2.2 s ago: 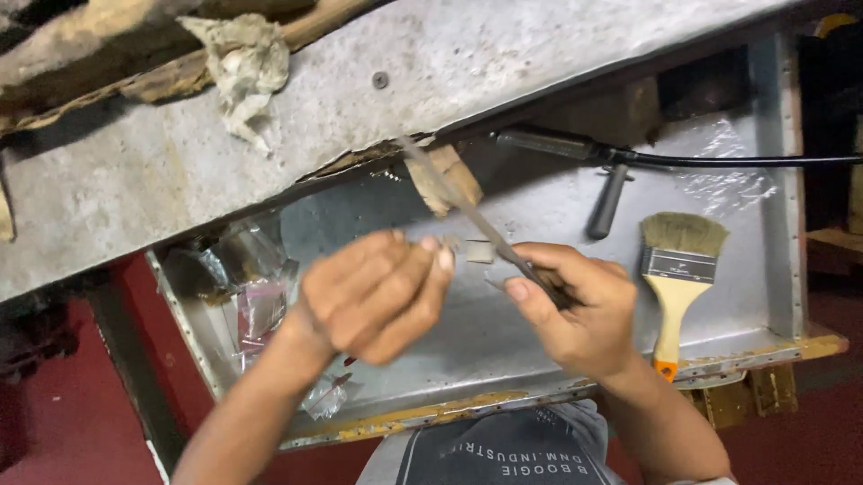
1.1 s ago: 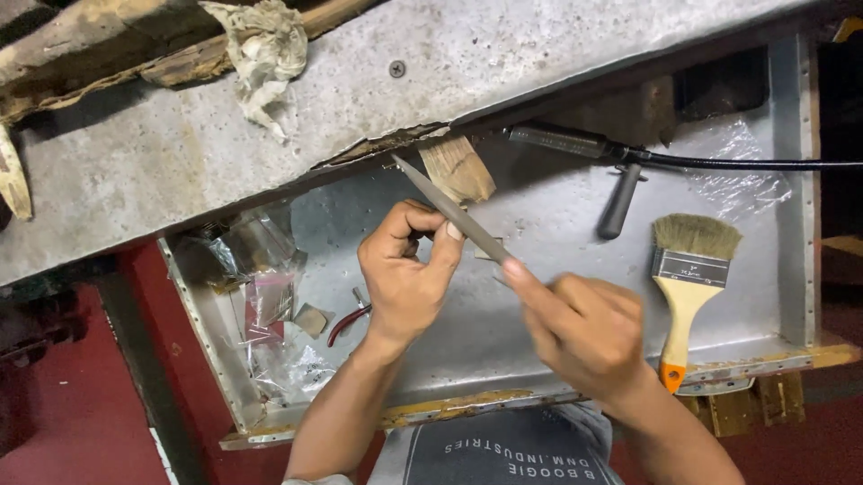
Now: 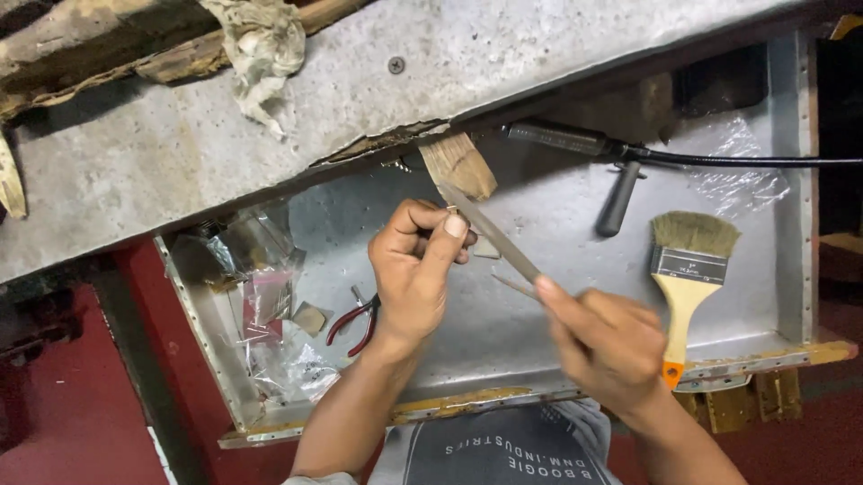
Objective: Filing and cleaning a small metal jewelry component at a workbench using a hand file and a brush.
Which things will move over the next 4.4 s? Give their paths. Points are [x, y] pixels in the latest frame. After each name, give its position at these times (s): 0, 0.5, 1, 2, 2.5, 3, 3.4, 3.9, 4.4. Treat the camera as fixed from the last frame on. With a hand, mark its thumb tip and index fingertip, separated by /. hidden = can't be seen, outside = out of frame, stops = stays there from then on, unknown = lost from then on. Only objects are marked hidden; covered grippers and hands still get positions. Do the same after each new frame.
flat pointed metal hand file: [516, 259] [500, 237] [522, 250] [515, 233] [532, 242] [530, 254] [526, 248] [521, 283] [521, 281]
small gold jewelry piece: [453, 212] [452, 210] [490, 282] [501, 296] [493, 287] [496, 294] [461, 221] [462, 205] [462, 205]
left hand: [456, 221]/[455, 233] [454, 219]/[452, 233] [483, 298]/[483, 293] [488, 298]/[490, 282] [487, 298]/[491, 286] [479, 313]/[481, 271] [447, 229]/[450, 232] [448, 217]/[444, 223] [448, 218]/[444, 225]
right hand: [558, 294]/[547, 283] [546, 272]/[522, 260] [528, 299]/[539, 272] [524, 303]/[520, 304] [521, 306]/[531, 279] [516, 301]/[523, 281] [543, 292]/[558, 265] [569, 318]/[545, 309] [566, 313]/[542, 306]

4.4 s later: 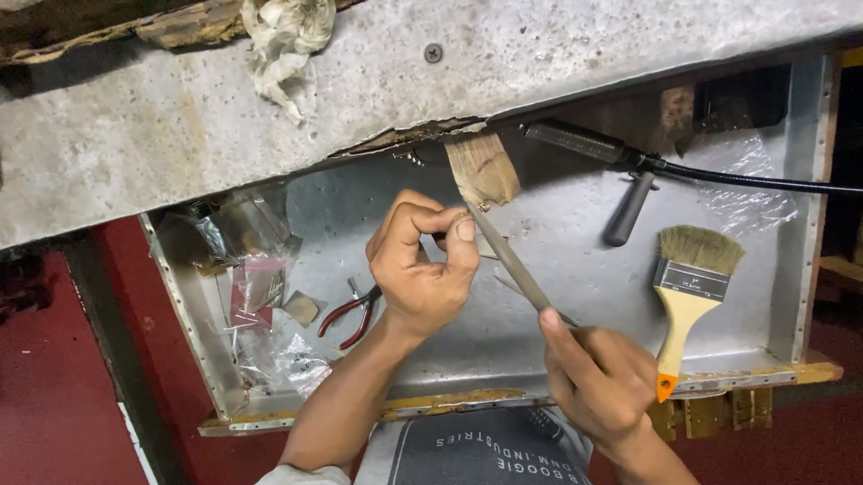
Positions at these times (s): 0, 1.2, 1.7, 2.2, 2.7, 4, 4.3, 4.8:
flat pointed metal hand file: [529, 287] [536, 295] [523, 276] [522, 277] [518, 273] [579, 274] [511, 246] [544, 240]
small gold jewelry piece: [479, 207] [478, 207] [477, 206] [473, 207] [473, 206] [477, 208] [519, 295] [481, 217]
left hand: [464, 220]/[458, 226] [464, 222]/[456, 219] [463, 221]/[454, 220] [464, 220]/[453, 221] [464, 221]/[453, 219] [462, 215]/[455, 226] [500, 292]/[497, 303] [467, 217]/[448, 245]
right hand: [570, 322]/[549, 315] [574, 329]/[558, 322] [564, 321]/[546, 309] [559, 318]/[545, 309] [559, 321]/[544, 307] [590, 332]/[600, 312] [525, 295]/[528, 283] [557, 297]/[568, 275]

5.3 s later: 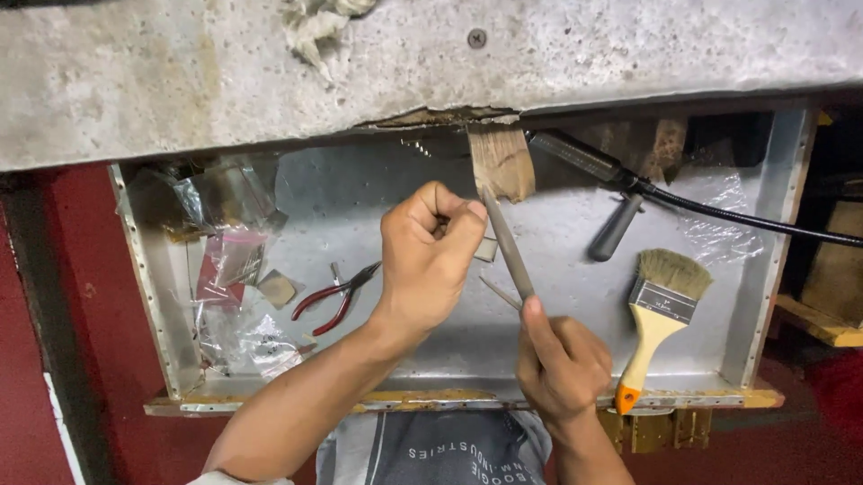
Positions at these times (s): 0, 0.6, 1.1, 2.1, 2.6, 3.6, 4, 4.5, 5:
flat pointed metal hand file: [519, 272] [530, 264] [545, 286] [531, 270] [539, 275] [538, 290] [537, 271] [532, 284] [586, 302]
small gold jewelry piece: [483, 203] [493, 207] [492, 206] [485, 204] [491, 208] [493, 204] [493, 210] [487, 204] [470, 228]
left hand: [477, 204]/[459, 233] [480, 206]/[464, 230] [478, 205]/[464, 230] [479, 205]/[463, 229] [478, 204]/[457, 230] [478, 208]/[454, 234] [480, 205]/[466, 228] [481, 205]/[466, 227] [450, 236]/[462, 244]
right hand: [537, 309]/[530, 302] [542, 303]/[539, 299] [553, 318]/[550, 314] [549, 305]/[537, 299] [549, 309]/[547, 305] [554, 313]/[542, 310] [549, 305]/[543, 304] [541, 309]/[536, 305] [586, 330]/[592, 315]

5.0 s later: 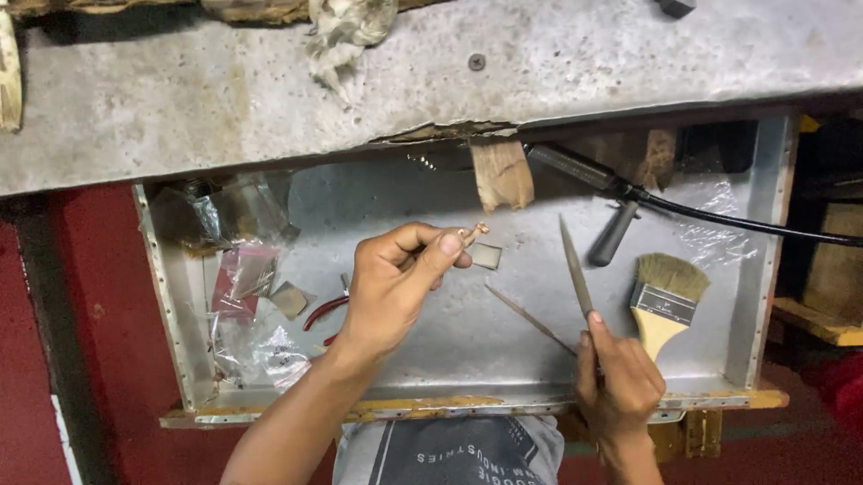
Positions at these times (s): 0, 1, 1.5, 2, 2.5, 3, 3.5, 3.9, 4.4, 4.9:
flat pointed metal hand file: [585, 299] [605, 302] [605, 302] [605, 302] [605, 302] [584, 316] [549, 312] [518, 264] [542, 289] [531, 278]
small gold jewelry piece: [473, 233] [466, 280] [505, 335] [512, 341] [521, 359] [477, 289] [480, 216] [475, 218] [483, 221] [480, 223]
paintbrush with orange-tipped handle: [661, 321] [543, 301] [649, 314] stops
left hand: [455, 240]/[466, 249] [452, 279]/[441, 295] [490, 326]/[479, 349] [507, 350]/[501, 358] [524, 361]/[516, 349] [483, 293]/[475, 297] [480, 223]/[474, 224] [485, 220]/[475, 223] stops
right hand: [588, 332]/[593, 316] [604, 352]/[544, 312] [603, 341]/[615, 333] [545, 344]/[545, 329] [534, 362]/[536, 354] [581, 322]/[598, 315] [548, 343]/[561, 327] [528, 313]/[537, 293] [558, 332]/[561, 326] [542, 316]/[549, 303]

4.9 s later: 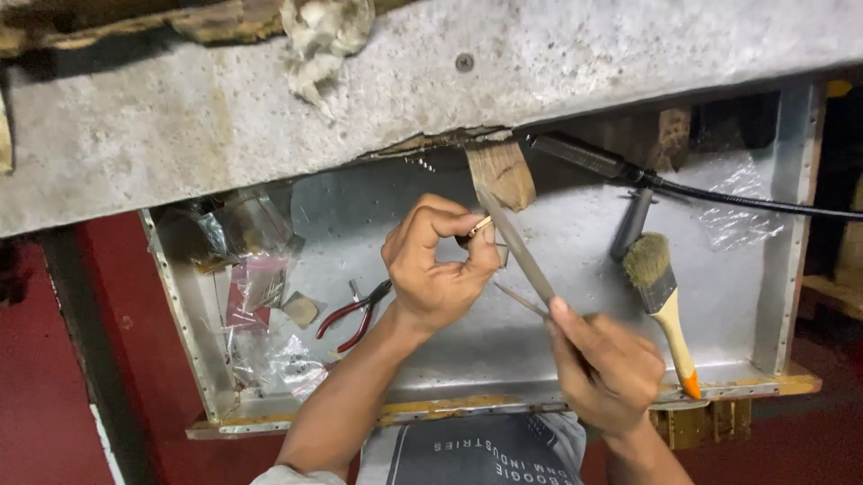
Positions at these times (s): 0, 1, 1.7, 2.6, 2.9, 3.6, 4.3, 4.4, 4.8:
flat pointed metal hand file: [537, 278] [543, 282] [514, 251] [516, 257] [509, 269] [532, 286] [546, 277] [515, 245] [508, 252]
left hand: [485, 224]/[472, 227] [486, 232]/[469, 247] [484, 230]/[471, 242] [478, 226]/[468, 238] [478, 230]/[466, 241] [484, 223]/[475, 232] stops
right hand: [552, 314]/[557, 303] [560, 332]/[567, 304] [540, 300]/[542, 277] [544, 316]/[545, 288] [538, 328]/[543, 299] [550, 338]/[552, 313] [571, 316]/[571, 299] [543, 294]/[542, 273] [549, 303]/[545, 287]

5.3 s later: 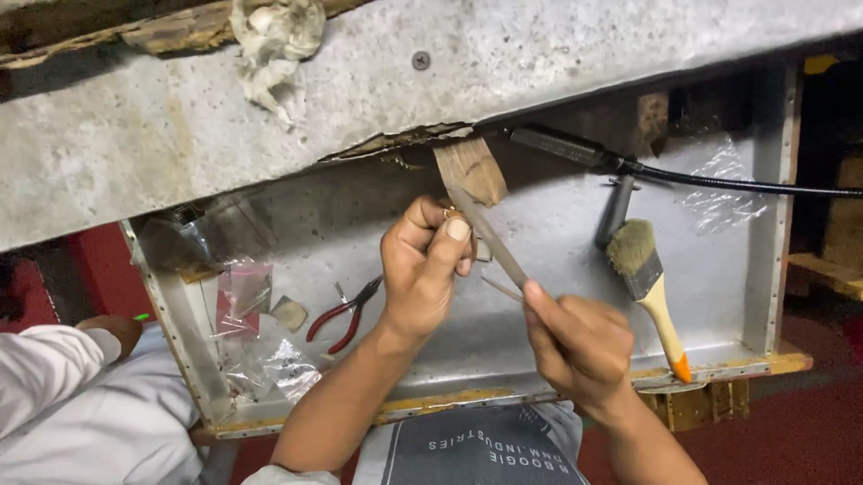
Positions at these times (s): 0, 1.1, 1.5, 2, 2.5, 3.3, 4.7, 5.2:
flat pointed metal hand file: [510, 264] [522, 246] [491, 244] [537, 285] [491, 249] [531, 277] [505, 259] [503, 257]
left hand: [461, 223]/[452, 239] [456, 231]/[453, 229] [454, 220]/[451, 223] [459, 220]/[451, 221] [452, 220]/[447, 226] [445, 217]/[435, 240] [455, 217]/[444, 224] [454, 216]/[440, 223]
right hand: [531, 302]/[530, 288] [542, 299]/[558, 273] [523, 291]/[515, 272] [561, 321]/[563, 303] [560, 297]/[525, 287] [563, 304]/[553, 300] [535, 306]/[536, 294] [555, 300]/[542, 291]

